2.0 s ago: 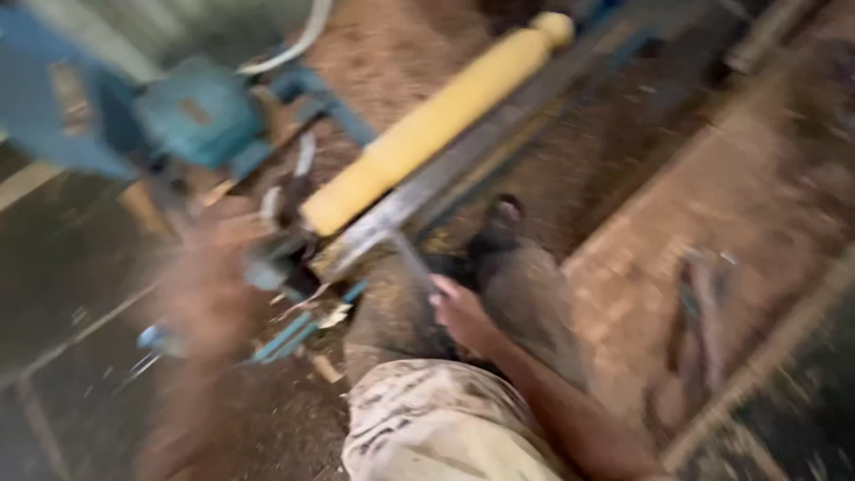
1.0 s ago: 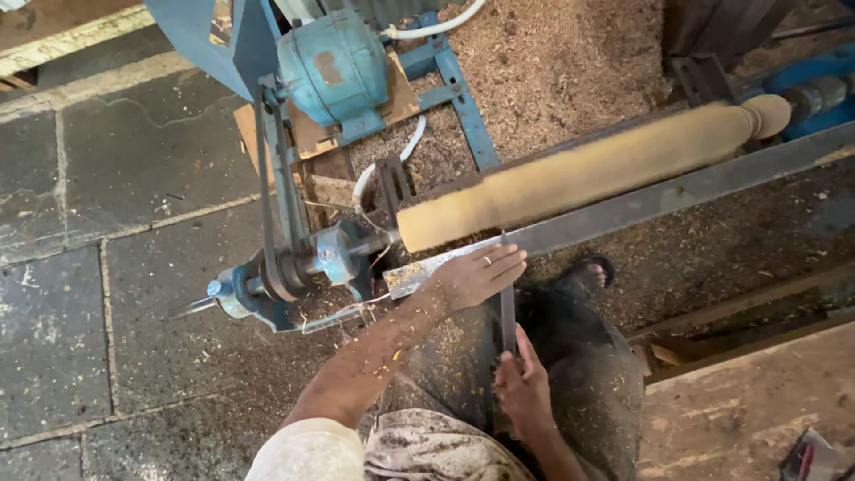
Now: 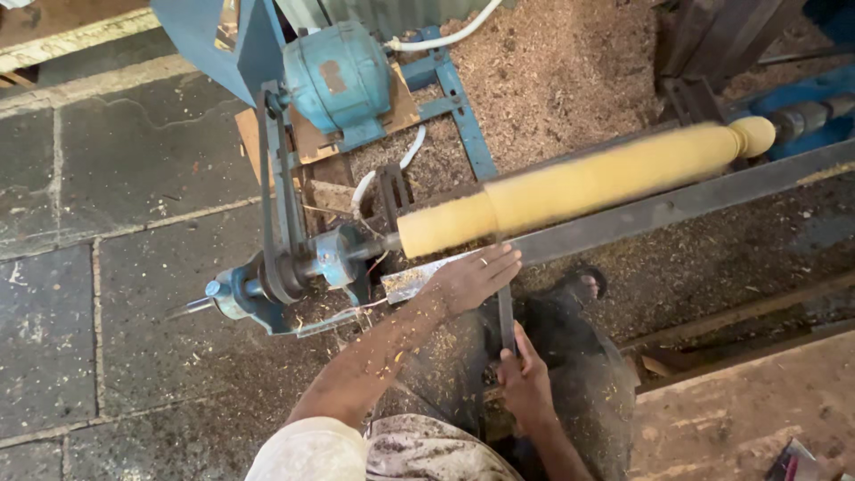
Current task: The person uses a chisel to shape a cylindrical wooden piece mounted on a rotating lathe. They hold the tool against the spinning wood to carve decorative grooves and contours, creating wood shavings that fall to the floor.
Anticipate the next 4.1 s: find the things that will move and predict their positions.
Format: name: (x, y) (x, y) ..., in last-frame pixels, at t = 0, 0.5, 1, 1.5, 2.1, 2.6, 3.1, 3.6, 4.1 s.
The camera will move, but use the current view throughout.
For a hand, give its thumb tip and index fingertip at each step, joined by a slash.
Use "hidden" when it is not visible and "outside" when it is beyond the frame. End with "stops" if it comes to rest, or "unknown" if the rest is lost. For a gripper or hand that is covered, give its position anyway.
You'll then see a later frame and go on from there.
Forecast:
flat steel chisel: (506, 313) (519, 315) (504, 323) (493, 322) (485, 327) (425, 383) (506, 355) (515, 324) (512, 326)
left hand: (490, 285)/(517, 262) (490, 283)/(512, 262) (486, 287)/(505, 265) (475, 292)/(491, 271) (465, 288)/(487, 269) (457, 424)/(460, 365) (493, 374)/(516, 336) (488, 295)/(508, 275) (492, 290)/(507, 274)
right hand: (503, 353)/(512, 324) (525, 353)/(525, 321) (505, 356)/(508, 326) (496, 356)/(500, 323) (486, 358)/(490, 329) (445, 405)/(437, 379) (506, 378)/(503, 370) (521, 364)/(524, 331) (513, 361)/(518, 335)

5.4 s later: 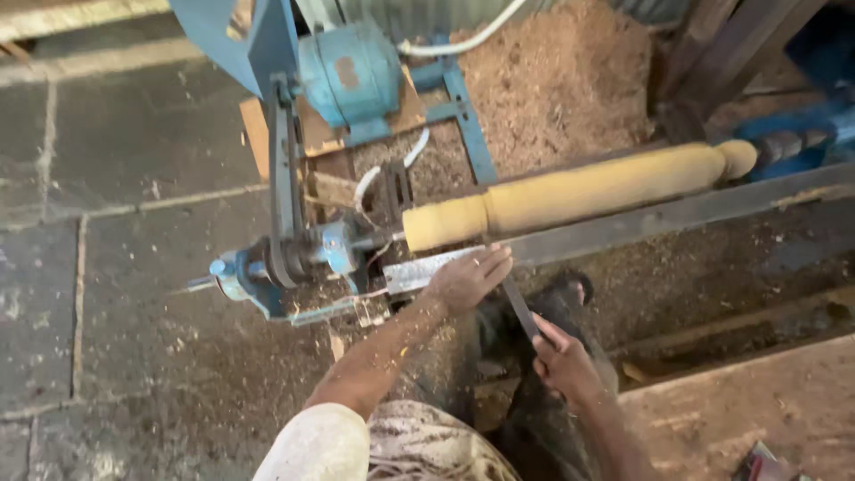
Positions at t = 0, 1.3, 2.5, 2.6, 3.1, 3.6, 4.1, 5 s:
flat steel chisel: (521, 310) (497, 309) (521, 305) (521, 306) (528, 304) (530, 303) (509, 306) (524, 341)
left hand: (490, 280)/(507, 257) (489, 277)/(511, 256) (494, 271)/(512, 251) (496, 269)/(513, 250) (494, 269)/(514, 248) (498, 273)/(512, 251) (498, 267)/(509, 245) (511, 333)/(516, 319)
right hand: (535, 336)/(529, 313) (494, 343)/(501, 316) (526, 337)/(524, 306) (528, 338)/(527, 307) (536, 336)/(532, 305) (547, 335)/(538, 310) (514, 338)/(513, 312) (538, 374)/(537, 335)

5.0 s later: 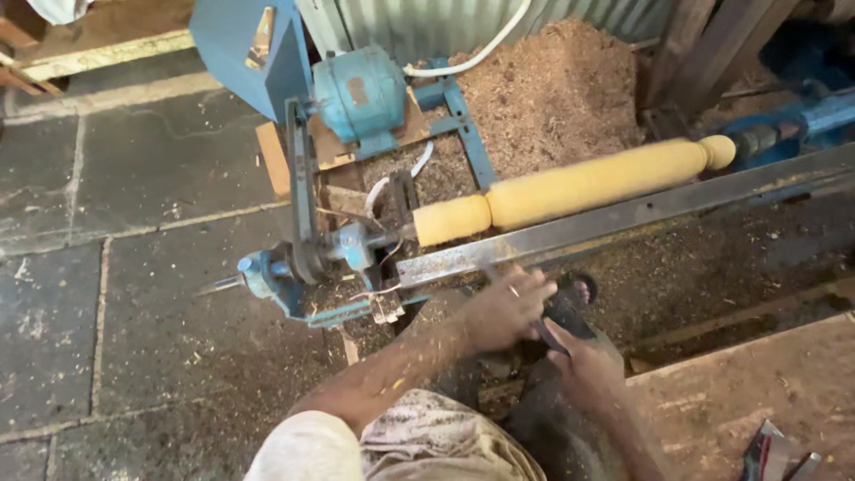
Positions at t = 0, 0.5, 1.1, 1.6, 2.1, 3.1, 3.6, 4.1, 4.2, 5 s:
flat steel chisel: (537, 323) (517, 299) (523, 288) (515, 289) (507, 292) (505, 290) (493, 292) (514, 284) (510, 286) (488, 298)
left hand: (524, 314)/(529, 300) (501, 305)/(495, 295) (497, 260)/(513, 239) (497, 254)/(513, 234) (495, 258)/(511, 236) (481, 257)/(489, 237) (476, 263)/(490, 239) (484, 259)/(489, 237) (483, 259)/(490, 236) (481, 263)/(496, 239)
right hand: (552, 355)/(550, 317) (523, 338)/(517, 345) (533, 320)/(531, 294) (519, 319)/(519, 296) (505, 321)/(510, 296) (518, 322)/(516, 298) (496, 325)/(502, 300) (530, 317)/(525, 289) (527, 317)/(524, 292) (483, 326)/(489, 301)

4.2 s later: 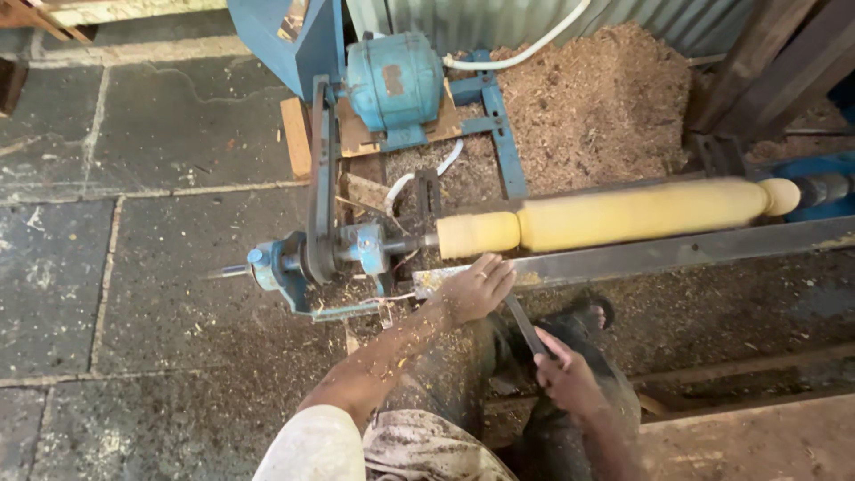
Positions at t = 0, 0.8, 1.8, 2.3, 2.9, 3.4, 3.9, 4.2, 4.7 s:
flat steel chisel: (524, 323) (500, 333) (489, 333) (483, 335) (497, 325) (472, 335) (481, 329) (488, 329) (513, 337)
left hand: (499, 291)/(509, 269) (496, 295)/(516, 273) (471, 296)/(488, 275) (466, 298)/(486, 279) (470, 292)/(478, 272) (462, 298)/(482, 279) (457, 296)/(469, 278) (460, 296)/(469, 279) (390, 348)/(382, 318)
right hand: (537, 358)/(536, 329) (491, 363)/(500, 335) (490, 366)/(495, 338) (480, 365)/(491, 339) (508, 357)/(507, 330) (463, 365)/(481, 337) (486, 364)/(492, 332) (500, 362)/(500, 330) (500, 367)/(516, 338)

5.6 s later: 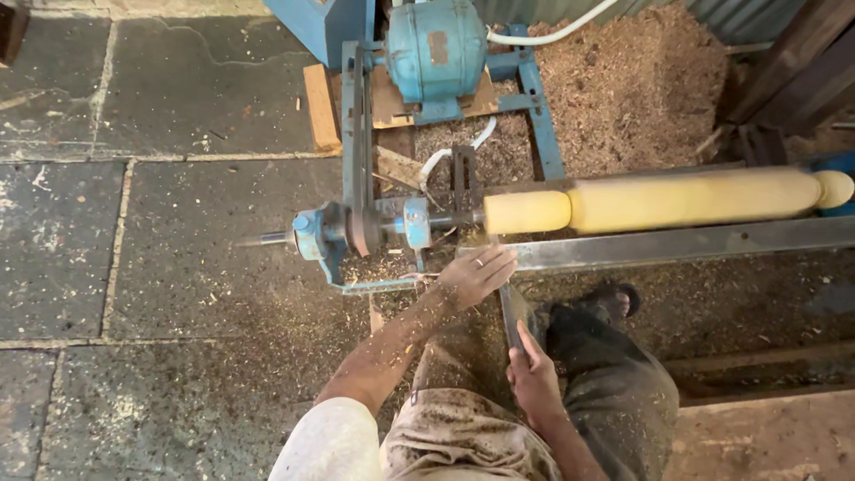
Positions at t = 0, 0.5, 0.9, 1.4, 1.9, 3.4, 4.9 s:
right hand: (510, 351)/(517, 324) (517, 349)/(521, 319) (518, 345)/(522, 315) (518, 347)/(521, 316) (506, 352)/(515, 324) (528, 345)/(527, 315) (522, 349)/(525, 319)

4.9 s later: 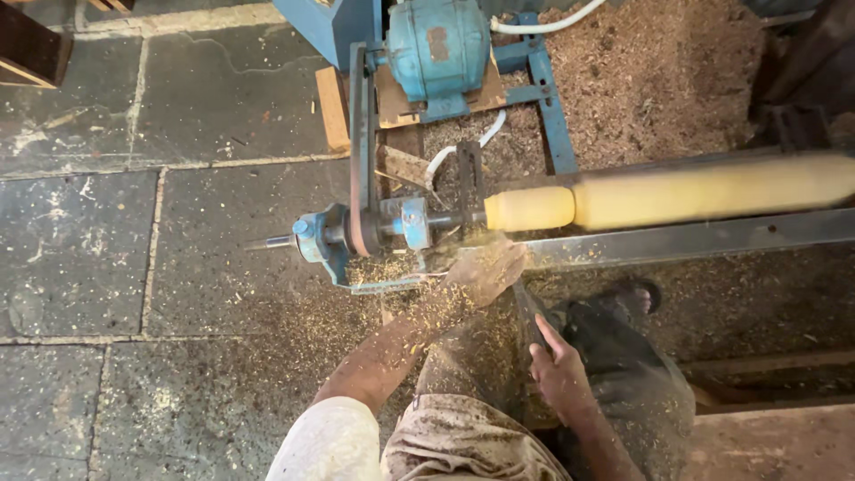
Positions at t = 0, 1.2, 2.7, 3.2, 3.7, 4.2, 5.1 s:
flat steel chisel: (529, 313) (514, 317) (521, 315) (525, 313) (530, 314) (534, 314) (587, 333)
left hand: (502, 272)/(519, 255) (502, 280)/(525, 263) (505, 273)/(520, 261) (502, 273)/(517, 257) (499, 273)/(516, 255) (498, 269)/(516, 252) (398, 355)/(399, 332)
right hand: (532, 351)/(536, 319) (514, 355)/(525, 326) (519, 349)/(529, 320) (527, 347)/(533, 317) (534, 343)/(536, 311) (542, 341)/(541, 308) (571, 373)/(582, 347)

